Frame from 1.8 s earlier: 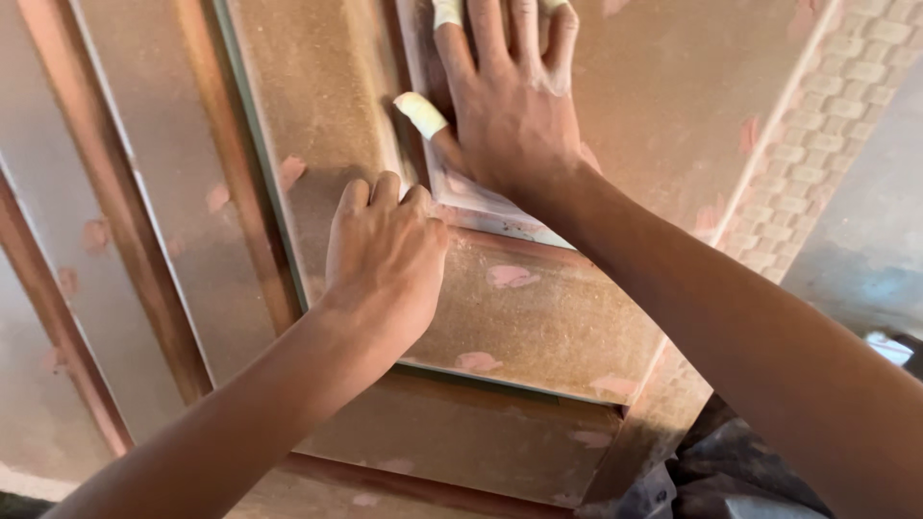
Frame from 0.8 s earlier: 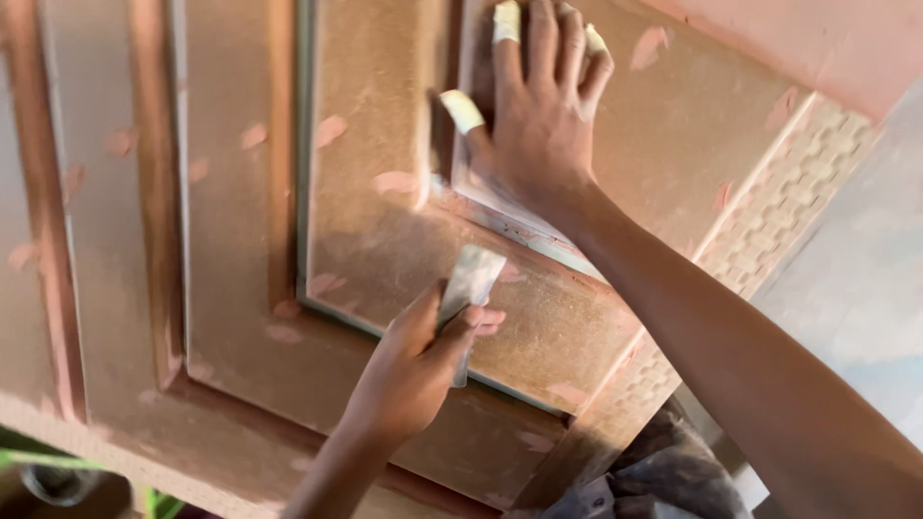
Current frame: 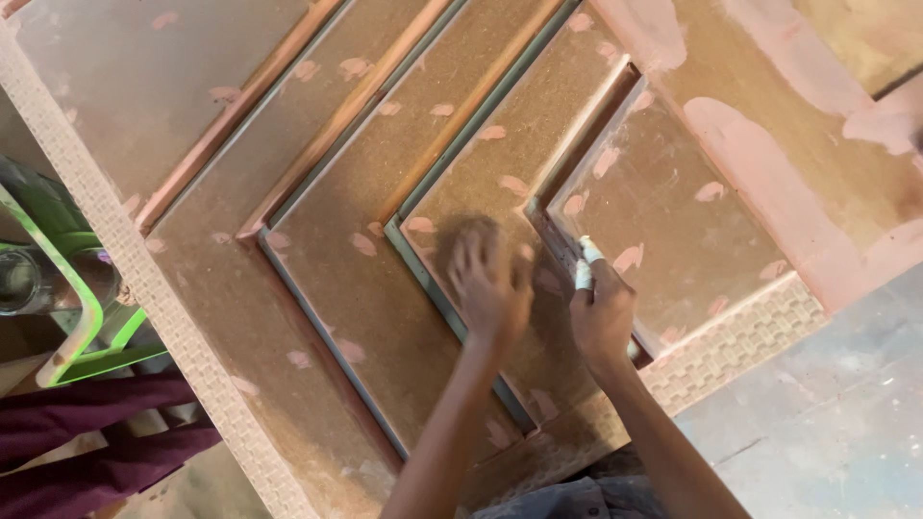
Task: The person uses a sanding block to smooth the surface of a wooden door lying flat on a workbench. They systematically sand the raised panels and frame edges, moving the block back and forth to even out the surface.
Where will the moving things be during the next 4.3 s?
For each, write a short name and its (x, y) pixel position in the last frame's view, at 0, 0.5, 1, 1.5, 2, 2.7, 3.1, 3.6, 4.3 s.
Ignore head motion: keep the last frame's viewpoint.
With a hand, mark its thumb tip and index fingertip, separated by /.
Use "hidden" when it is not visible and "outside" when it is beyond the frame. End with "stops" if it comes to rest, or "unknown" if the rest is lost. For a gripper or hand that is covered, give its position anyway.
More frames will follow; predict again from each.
grey folded sandpaper block: (568, 259) (539, 196) (596, 248) (542, 181) (581, 223) (578, 245) (541, 196) (542, 201) (607, 288)
left hand: (522, 252)/(496, 232) (500, 191)/(477, 169) (511, 184)/(487, 163) stops
right hand: (580, 278)/(578, 266) (558, 240)/(548, 216) (592, 266)/(583, 244) (560, 245)/(552, 214) (587, 251)/(578, 223) (608, 293)/(598, 264) (573, 244)/(561, 214) (575, 249)/(563, 223) (638, 334)/(625, 305)

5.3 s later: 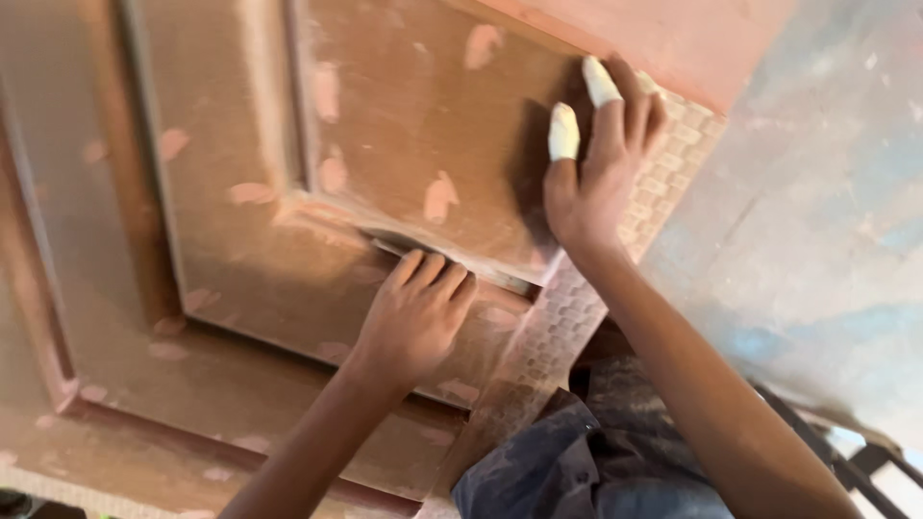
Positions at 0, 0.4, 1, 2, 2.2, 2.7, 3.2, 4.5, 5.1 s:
grey folded sandpaper block: (408, 252) (464, 273) (465, 283) (444, 268) (472, 278) (473, 291) (398, 261) (439, 279) (497, 319)
left hand: (476, 313)/(481, 286) (496, 317)/(504, 287) (508, 319)/(516, 288) (509, 326)/(507, 286) (496, 307)/(512, 277) (517, 328)/(516, 293) (490, 335)/(483, 276) (438, 322)/(470, 292) (447, 350)/(507, 337)
right hand: (563, 116)/(587, 74) (566, 119)/(594, 72) (573, 112)/(603, 67) (574, 117)/(605, 68) (571, 115)/(604, 70) (575, 112)/(604, 64) (573, 119)/(600, 72) (569, 115)/(593, 71) (564, 118)/(589, 72)

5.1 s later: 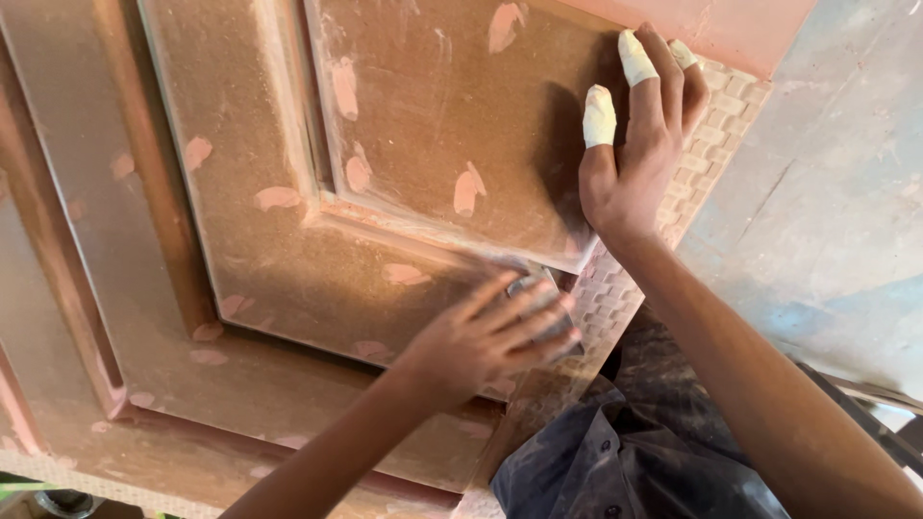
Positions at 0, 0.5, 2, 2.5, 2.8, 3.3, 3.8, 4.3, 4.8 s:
grey folded sandpaper block: (542, 310) (438, 261) (410, 243) (368, 235) (386, 246) (381, 247) (387, 249) (397, 245) (362, 243)
left hand: (493, 345)/(554, 329) (443, 292)/(463, 265) (433, 277)/(462, 253) (424, 284)/(421, 245) (447, 295)/(441, 235) (423, 304)/(419, 259) (286, 271)/(253, 238) (254, 269)/(217, 234) (245, 264)/(204, 231)
right hand: (602, 97)/(627, 45) (609, 95)/(633, 42) (605, 78)/(629, 29) (597, 79)/(625, 29) (587, 74)/(617, 20) (483, 270)/(444, 225) (396, 300)/(385, 248) (383, 290)/(375, 231) (371, 301)/(351, 227)

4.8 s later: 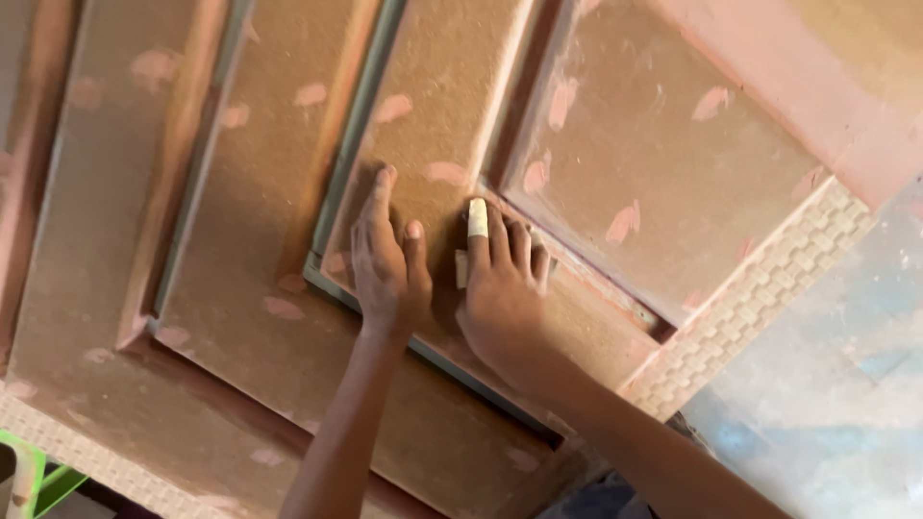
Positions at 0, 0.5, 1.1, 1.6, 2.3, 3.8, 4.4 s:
grey folded sandpaper block: (512, 247) (545, 252) (517, 213) (512, 206) (497, 199) (515, 204) (524, 202)
right hand: (492, 303)/(509, 229) (528, 302)/(530, 230) (541, 255)/(514, 221) (530, 229)/(505, 202) (497, 235)/(493, 204) (518, 228)/(508, 201) (549, 240)/(530, 210)

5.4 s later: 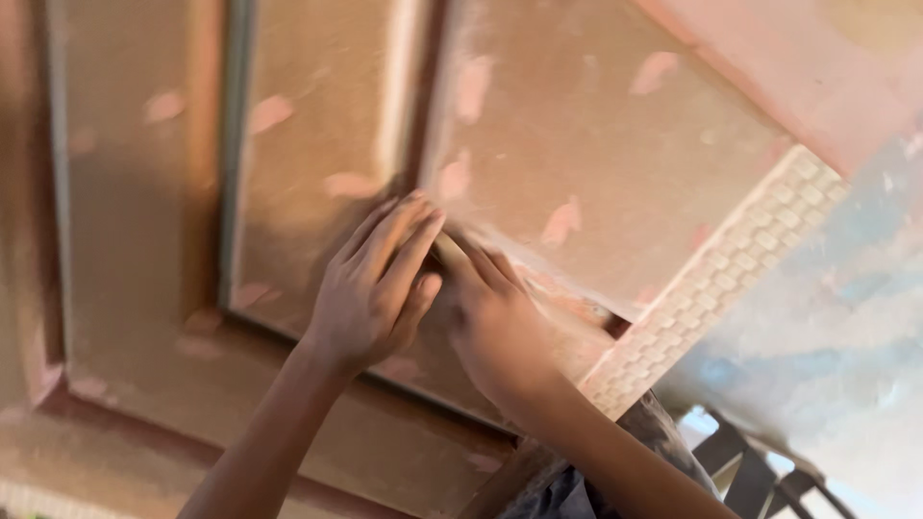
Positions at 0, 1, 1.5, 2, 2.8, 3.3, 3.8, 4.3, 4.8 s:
grey folded sandpaper block: hidden (551, 303) (567, 330) (525, 316) (548, 317) (628, 417) (596, 338) (614, 327) (583, 354)
left hand: (431, 273)/(430, 212) (489, 335)/(476, 260) (581, 380)/(597, 326) (584, 380)/(600, 325) (585, 369)/(596, 336) (623, 373)/(622, 364) (500, 433)/(454, 385) (465, 443)/(443, 399) (547, 415)/(536, 383)
right hand: (481, 317)/(463, 248) (507, 374)/(553, 293) (615, 412)/(617, 383) (683, 402)/(687, 353) (697, 389)/(704, 350) (672, 417)/(652, 360) (614, 378)/(581, 344) (622, 335)/(597, 310) (622, 370)/(591, 343)

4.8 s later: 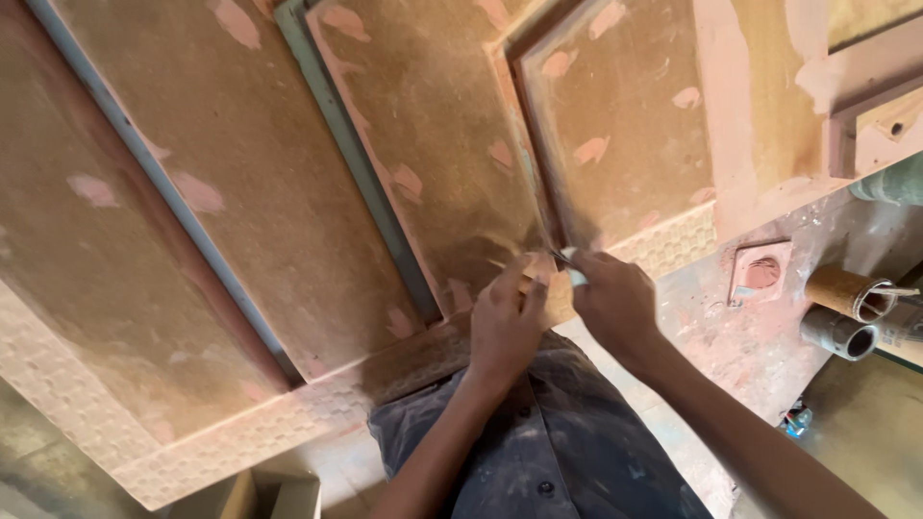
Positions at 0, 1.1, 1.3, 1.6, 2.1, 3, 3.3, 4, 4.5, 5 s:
grey folded sandpaper block: (564, 261) (642, 286) (645, 283) (649, 276) (597, 260) (564, 268) (554, 248) (577, 239) (582, 256) (588, 273)
left hand: (543, 275)/(533, 256) (559, 269)/(561, 256) (559, 257)/(561, 248) (552, 270)/(556, 242) (550, 263)/(537, 257) (503, 281)/(496, 275) (499, 279)/(489, 269) (522, 282)/(511, 276) (561, 302)/(547, 295) (577, 310)/(552, 290)
right hand: (592, 280)/(574, 256) (651, 304)/(625, 281) (656, 302)/(627, 279) (640, 291)/(628, 268) (617, 285)/(590, 249) (574, 273)/(563, 263) (576, 271)/(559, 244) (586, 263)/(579, 252) (600, 270)/(575, 251) (606, 295)/(574, 282)

